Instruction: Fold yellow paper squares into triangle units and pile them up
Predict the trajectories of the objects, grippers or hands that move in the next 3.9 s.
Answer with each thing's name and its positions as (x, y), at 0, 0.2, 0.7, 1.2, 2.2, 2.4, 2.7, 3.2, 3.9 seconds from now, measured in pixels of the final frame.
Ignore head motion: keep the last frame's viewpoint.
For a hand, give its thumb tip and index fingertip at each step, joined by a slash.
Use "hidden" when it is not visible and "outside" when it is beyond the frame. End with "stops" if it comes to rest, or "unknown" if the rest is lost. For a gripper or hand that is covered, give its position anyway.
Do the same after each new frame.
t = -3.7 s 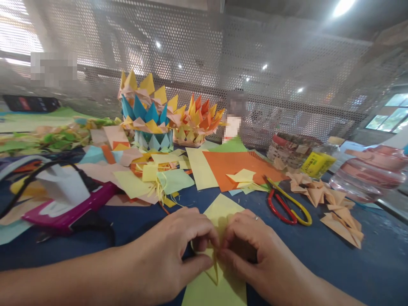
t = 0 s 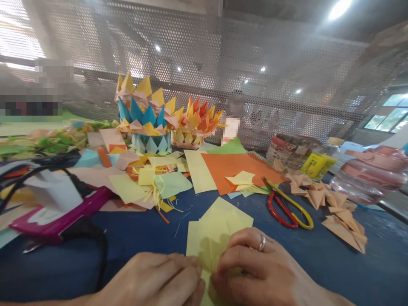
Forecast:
yellow origami paper: (208, 253) (207, 253) (207, 253) (209, 256) (223, 257) (220, 263) (222, 266) (222, 273) (223, 272)
left hand: (200, 279)/(203, 287) (198, 270)/(202, 277) (182, 234)/(195, 245) (191, 223)/(207, 229) (212, 254)/(219, 275) (197, 251)/(220, 251) (198, 253)/(212, 269) (209, 276)/(215, 299) (218, 274)/(213, 288)
right hand: (227, 281)/(217, 289) (227, 284)/(216, 289) (227, 275)/(219, 286) (232, 279)/(215, 286) (243, 255)/(234, 274) (248, 255)/(235, 274) (249, 249)/(235, 274) (249, 270)/(239, 292) (233, 288)/(241, 293)

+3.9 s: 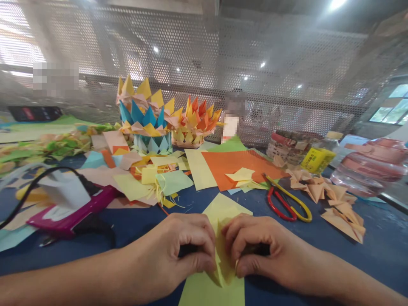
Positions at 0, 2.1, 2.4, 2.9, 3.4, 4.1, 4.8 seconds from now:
yellow origami paper: (222, 259) (220, 248) (220, 249) (225, 248) (225, 250) stops
right hand: (231, 273)/(239, 278) (224, 259)/(236, 259) (224, 260)/(235, 258) (239, 251)/(232, 235) (249, 246)/(231, 241) (236, 272)/(234, 294) (236, 293)/outside

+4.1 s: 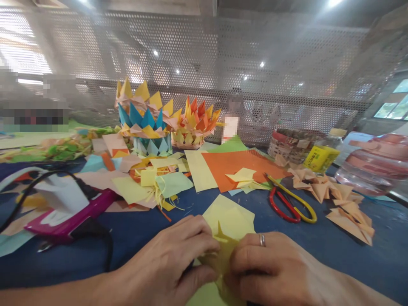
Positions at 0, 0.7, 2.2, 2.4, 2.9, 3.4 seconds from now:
yellow origami paper: (223, 259) (226, 257) (219, 255) (220, 253) (226, 250) (224, 256)
left hand: (211, 263)/(219, 259) (208, 259)/(209, 265) (193, 264)/(194, 268) (198, 258)/(189, 271) (222, 225)/(236, 228) (227, 240)/(216, 232)
right hand: (237, 279)/(235, 302) (237, 302)/outside (230, 291)/(227, 294) (235, 288)/(232, 294) (235, 298)/(223, 295) (248, 274)/(232, 275)

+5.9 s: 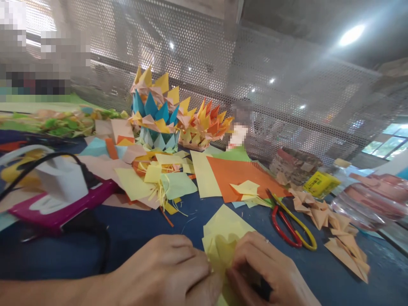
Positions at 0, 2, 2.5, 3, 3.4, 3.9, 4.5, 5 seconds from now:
yellow origami paper: (221, 259) (227, 264) (228, 266) (227, 267) (229, 278) (228, 289) (224, 299) (221, 302)
left hand: (213, 281)/(219, 284) (204, 289)/(209, 286) outside/(209, 284) (219, 295)/outside (217, 293)/(201, 300) (222, 293)/(213, 299) (214, 299)/(213, 294) outside/(213, 298)
right hand: (237, 261)/(240, 282) (249, 254)/(243, 249) (239, 254)/(241, 251) (236, 258)/(229, 244) (246, 271)/(230, 251) (231, 284)/(226, 265) (238, 292)/(222, 295) (233, 301)/outside

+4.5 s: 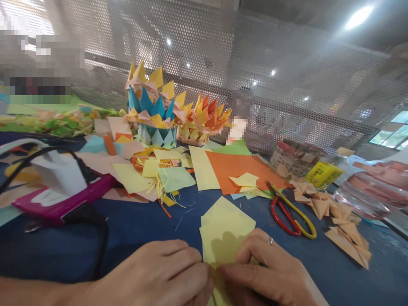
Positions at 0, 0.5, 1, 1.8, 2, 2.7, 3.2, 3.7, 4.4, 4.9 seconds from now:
yellow origami paper: (218, 282) (215, 285) (219, 285) (229, 294) (227, 295) (225, 291) (226, 296) (229, 285) (228, 275) (231, 267)
left hand: (206, 281)/(209, 278) (209, 288)/(208, 281) (208, 290)/(208, 283) (210, 277)/(211, 283) (214, 284)/(209, 282) (213, 282)/(207, 281) (217, 282)/(212, 279) (224, 278)/(224, 282) (225, 284)/(228, 270) (226, 274)/(219, 295)
right hand: (233, 276)/(217, 279) (228, 284)/(217, 291) (230, 282)/(221, 294) (250, 302)/outside outside outside outside (252, 294)/(235, 298) (240, 274)/(239, 298) (240, 273)/(240, 296)

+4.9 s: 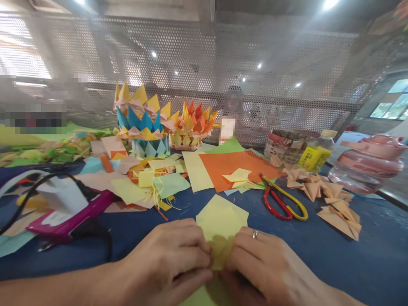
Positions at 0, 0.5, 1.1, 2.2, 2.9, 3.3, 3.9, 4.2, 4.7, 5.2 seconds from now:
yellow origami paper: (219, 253) (219, 255) (219, 254) (217, 262) (217, 269) (215, 269) (215, 260) (211, 267) (213, 269) (214, 271)
left hand: (212, 258)/(208, 278) (205, 253)/(199, 260) (206, 254)/(211, 251) (197, 259)/(214, 278) unknown
right hand: (229, 258)/(230, 277) (228, 262)/(235, 268) (230, 258)/(225, 246) (226, 257)/(225, 276) (220, 280)/(225, 285) (226, 268)/(231, 278) (231, 252)/(223, 276) (231, 275)/(215, 299) (224, 298)/outside (227, 296)/outside

